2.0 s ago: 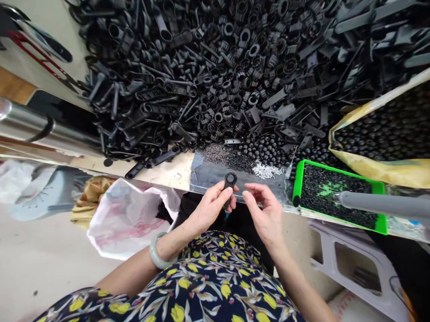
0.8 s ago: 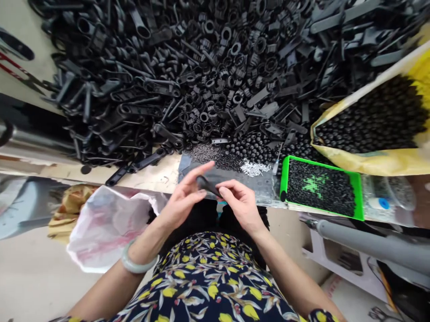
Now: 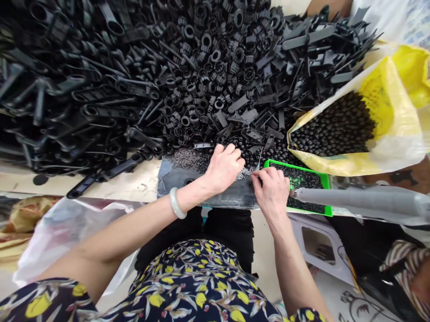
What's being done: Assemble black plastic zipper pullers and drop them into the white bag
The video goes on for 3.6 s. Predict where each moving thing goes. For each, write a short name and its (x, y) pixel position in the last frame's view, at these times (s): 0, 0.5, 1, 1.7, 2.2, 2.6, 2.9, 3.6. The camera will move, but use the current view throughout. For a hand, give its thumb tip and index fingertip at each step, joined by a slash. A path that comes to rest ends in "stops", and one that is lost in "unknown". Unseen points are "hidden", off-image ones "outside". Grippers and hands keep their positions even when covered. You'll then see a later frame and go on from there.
black plastic puller with ring end (first): (193, 182) (197, 188) (201, 193) (204, 193) (203, 194) stops
grey electric screwdriver: (359, 200) (359, 200) (359, 200) (359, 200) (359, 200) (359, 200) (359, 200) (289, 183)
left hand: (243, 163)/(240, 172) (245, 165)/(241, 172) (209, 192)/(211, 186) (211, 191)/(213, 188) stops
right hand: (253, 174)/(253, 175) (246, 176)/(247, 179) (245, 175)/(245, 181) (242, 179)/(242, 183) (216, 192)/(211, 191) (217, 195)/(209, 190) (256, 230)/(255, 227) (237, 182)/(237, 174)

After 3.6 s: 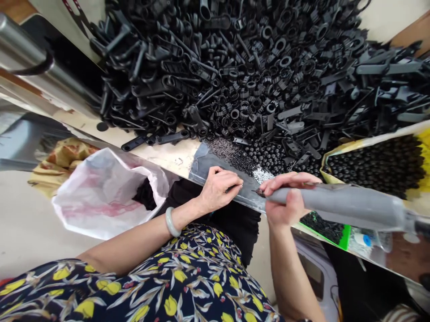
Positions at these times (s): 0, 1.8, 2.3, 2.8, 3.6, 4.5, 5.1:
grey electric screwdriver: (336, 202) (306, 209) hidden hidden (371, 246) stops
left hand: (241, 185)/(242, 186) (242, 187)/(241, 185) (138, 178)/(140, 169) (226, 164)/(226, 165) (233, 166)/(229, 168) (243, 180)/(241, 172) (241, 184)/(242, 170)
right hand: (293, 184)/(289, 178) (284, 192)/(286, 183) unknown

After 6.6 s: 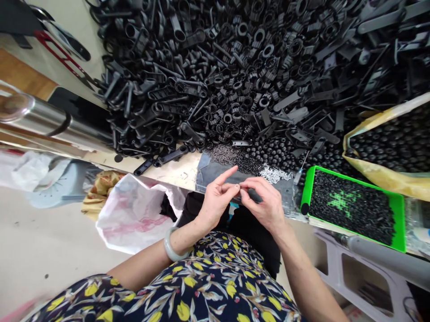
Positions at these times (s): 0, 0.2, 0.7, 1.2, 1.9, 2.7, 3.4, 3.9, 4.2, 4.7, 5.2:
black plastic puller with ring end (second): (171, 156) (171, 156) (171, 156) (170, 151) (233, 183) (232, 186) stops
left hand: (242, 186)/(237, 166) (241, 188)/(237, 168) (203, 170)/(206, 162) (178, 154)/(180, 149) (235, 179)/(234, 174) (241, 190)/(239, 183) (239, 197)/(240, 183) (238, 198)/(240, 183) (237, 198)/(239, 184) (236, 198)/(239, 184) (234, 202)/(238, 184)

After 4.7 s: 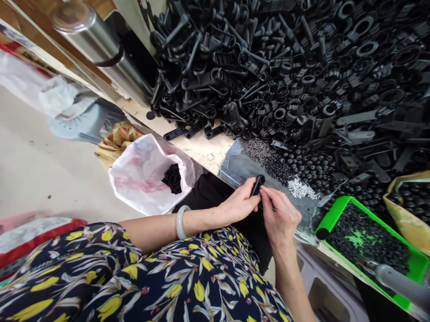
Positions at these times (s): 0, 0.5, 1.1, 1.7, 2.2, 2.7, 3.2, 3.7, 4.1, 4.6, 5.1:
black plastic puller with ring end (second): (257, 187) (256, 186) (256, 186) (256, 184) (255, 185) (253, 187) (255, 190) (274, 187) (277, 187) (288, 183) (278, 187)
flat black plastic cover strip: hidden hidden hidden hidden hidden hidden hidden (356, 159) (374, 145) (290, 196) (279, 210)
left hand: (259, 199)/(264, 186) (256, 202)/(264, 185) (254, 203)/(264, 188) (253, 200)/(262, 189) (254, 200)/(262, 187) (254, 203)/(263, 186) (263, 196)/(261, 188) (277, 189)/(272, 185) (281, 188)/(276, 182) (296, 193)/(283, 172) (286, 199)/(280, 183)
right hand: (264, 194)/(261, 189) (263, 191)/(261, 188) (264, 190)/(261, 189) (263, 189)/(260, 187) (262, 187)/(262, 194) (262, 203)/(250, 193) (323, 197)/(317, 187) (354, 157)/(355, 155) (375, 153)/(379, 145) (295, 207)/(295, 196) (279, 217)/(284, 204)

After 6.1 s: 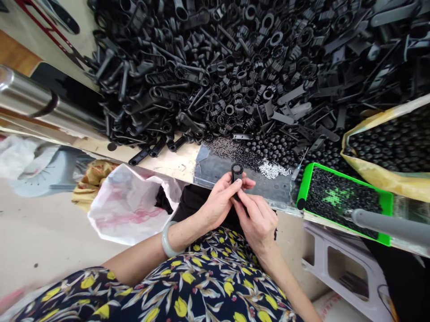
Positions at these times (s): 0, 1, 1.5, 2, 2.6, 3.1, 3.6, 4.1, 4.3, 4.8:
black plastic puller with ring end (second): (236, 179) (243, 188) (232, 186) (228, 185) (223, 179) (221, 177) (240, 182) (246, 181) stops
flat black plastic cover strip: (236, 196) (241, 196) (230, 196) (228, 193) (224, 189) (226, 183) hidden hidden hidden hidden
left hand: (245, 180)/(245, 177) (247, 193)/(252, 189) (236, 184)/(239, 188) (233, 188)/(238, 181) (225, 175)/(231, 175) (214, 179)/(217, 165) (243, 182)/(248, 181) (247, 182)/(251, 180) stops
right hand: (239, 202)/(234, 190) (246, 190)/(248, 185) (243, 193)/(244, 184) (222, 196)/(220, 196) (223, 200)/(219, 186) (230, 193)/(226, 181) (286, 167)/(282, 163) (268, 174)/(266, 170) (252, 182)/(249, 179) (252, 181)/(249, 179)

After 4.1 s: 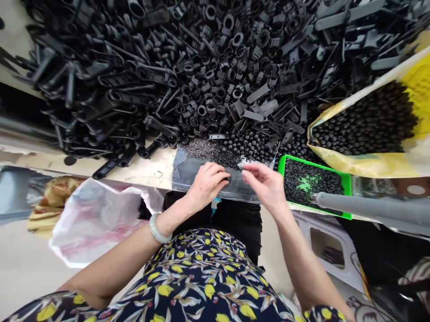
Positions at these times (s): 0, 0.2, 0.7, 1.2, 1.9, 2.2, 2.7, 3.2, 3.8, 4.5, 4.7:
right hand: (244, 170)/(243, 167) (230, 180)/(228, 177) (229, 179)/(228, 177) (247, 177)/(243, 173) (242, 173)/(242, 177) (242, 174)/(242, 177) (233, 179)/(231, 180) (232, 179)/(231, 181) (230, 178)/(232, 178) (231, 176)/(229, 176) (253, 216)/(250, 204)

